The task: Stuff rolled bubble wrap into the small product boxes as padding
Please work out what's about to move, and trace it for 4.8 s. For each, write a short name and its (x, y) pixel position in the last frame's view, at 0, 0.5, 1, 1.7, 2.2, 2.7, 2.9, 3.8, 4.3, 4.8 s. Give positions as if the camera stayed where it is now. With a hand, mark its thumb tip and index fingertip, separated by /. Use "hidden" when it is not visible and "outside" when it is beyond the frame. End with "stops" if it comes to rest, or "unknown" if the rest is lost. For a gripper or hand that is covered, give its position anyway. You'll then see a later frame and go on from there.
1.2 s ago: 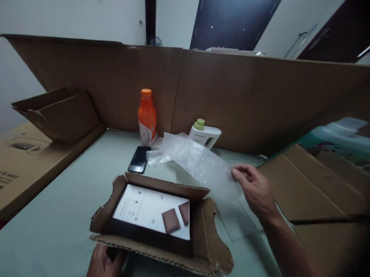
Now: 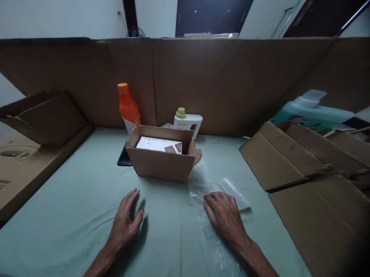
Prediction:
long bubble wrap strip: (211, 223) (183, 237) (187, 231) (153, 258) (156, 240) outside (158, 251) (158, 238) (160, 234) (152, 247)
left hand: (138, 207)/(137, 190) (144, 170)/(138, 152) (168, 251)/(176, 231) outside/(138, 246) outside/(144, 266) outside/(145, 274) (143, 276)/outside (147, 250)/(151, 227) (148, 234)/(151, 215) (150, 255)/(148, 224)
right hand: (206, 204)/(202, 202) (187, 172)/(185, 158) (204, 187)/(201, 181) (196, 275)/(171, 251) (169, 251)/(173, 216) outside (174, 272)/(172, 270) (171, 272)/(164, 258) (169, 256)/(163, 242) (166, 256)/(163, 244)

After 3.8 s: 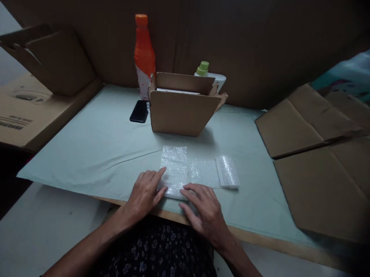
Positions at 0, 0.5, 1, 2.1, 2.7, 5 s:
long bubble wrap strip: (173, 175) (175, 173) (169, 180) (203, 95) (211, 95) hidden
left hand: (162, 185)/(166, 169) (163, 175)/(166, 162) (168, 183)/(164, 167) (157, 141)/(154, 123) (157, 129)/(147, 111) (60, 131)/(34, 118)
right hand: (183, 198)/(177, 189) (181, 190)/(177, 180) (180, 187)/(177, 181) (204, 100)/(206, 99) (230, 107)/(230, 102) (161, 159)/(155, 154)

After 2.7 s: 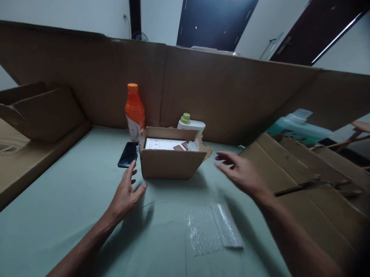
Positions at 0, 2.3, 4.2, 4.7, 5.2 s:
cardboard box with purple-edged white packs: hidden hidden hidden (191, 215) (178, 194)
left hand: (145, 181)/(135, 160) (21, 195)/outside (156, 207)/(163, 199) (146, 241)/(138, 204) (146, 211)/(142, 200)
right hand: (212, 159)/(211, 153) (150, 218)/(143, 212) unknown

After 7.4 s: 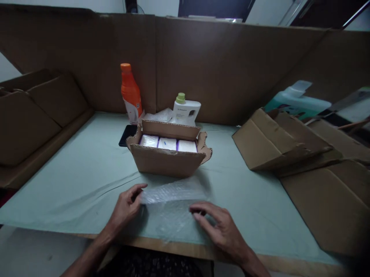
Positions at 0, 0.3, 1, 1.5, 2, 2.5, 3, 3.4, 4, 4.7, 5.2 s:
cardboard box with purple-edged white packs: (169, 152) (169, 152) (169, 152) (169, 152) (169, 152) (173, 143) (174, 138) stops
square bubble wrap sheet: (171, 204) (160, 198) (158, 197) (166, 181) (165, 183) (164, 206) (163, 204) (165, 206) (166, 203) (164, 199) (163, 200)
left hand: (142, 192)/(145, 184) (124, 176)/(124, 155) (131, 191)/(137, 178) (146, 176)/(147, 161) (145, 178)/(148, 162) (150, 157)/(147, 141) (148, 208)/(154, 195) (141, 231)/(150, 207) (139, 201)/(143, 188) (143, 199)/(148, 193) (137, 196)/(137, 197)
right hand: (196, 213)/(189, 209) (197, 179)/(201, 167) (189, 191)/(178, 184) (201, 193)/(199, 185) (170, 202)/(164, 196) (191, 163)/(190, 157) (174, 212)/(166, 200) (211, 236)/(194, 221) (192, 212)/(192, 194) (183, 203)/(179, 197) (182, 193)/(183, 189)

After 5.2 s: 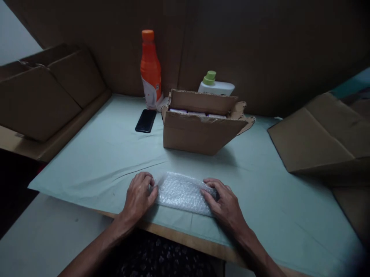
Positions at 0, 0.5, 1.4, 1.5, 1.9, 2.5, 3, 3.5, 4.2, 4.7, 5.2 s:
cardboard box with white carton: (38, 100) (38, 100) (38, 100) (38, 100) (38, 100) (38, 100) (38, 100) (38, 100) (38, 100) (23, 100) (39, 104)
cardboard box with purple-edged white packs: (201, 125) (201, 125) (201, 125) (201, 125) (201, 125) (206, 157) (130, 153) (89, 126) (96, 90) stops
square bubble wrap sheet: (181, 193) (188, 197) (205, 114) (208, 111) (204, 113) (203, 153) (122, 146) (73, 116) (82, 73) (82, 82) (82, 82)
left hand: (153, 185)/(153, 185) (152, 187)/(166, 186) (186, 104)/(178, 111) (199, 111)/(184, 123) (163, 127)/(156, 105) (176, 178)/(165, 153) (113, 187)/(80, 157) (96, 150)/(46, 139) (106, 115)/(81, 105) (46, 126)/(15, 120) (72, 136)/(36, 129)
right hand: (203, 189)/(204, 185) (219, 204)/(210, 193) unknown

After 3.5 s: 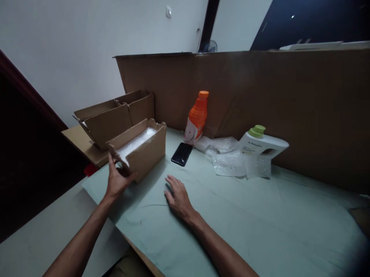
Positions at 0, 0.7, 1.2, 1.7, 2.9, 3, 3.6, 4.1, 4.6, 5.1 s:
cardboard box with white carton: (104, 123) (104, 123) (107, 124) (119, 130) stops
cardboard box with purple-edged white packs: (139, 150) (150, 122) stops
square bubble wrap sheet: (136, 144) (150, 114) (147, 125) stops
rectangular bubble wrap strip: (242, 165) (242, 165) (242, 165) (242, 165) (215, 226) (215, 227) (233, 235) (230, 239) (229, 238) (244, 250)
left hand: (136, 172)/(109, 152) (150, 141)/(135, 130) (109, 141)/(95, 133) (123, 154)/(104, 142) (183, 212)/(184, 193) (182, 211)/(182, 192) (185, 200)/(193, 181) (204, 239)/(212, 226) (202, 247)/(209, 226) (215, 259)/(220, 239)
right hand: (165, 190)/(163, 177) (169, 193)/(164, 189) (168, 194)/(163, 190) (166, 196)/(164, 191) (290, 256)/(286, 249) (309, 264)/(303, 257) outside/(324, 273) (222, 244)/(216, 224) outside outside

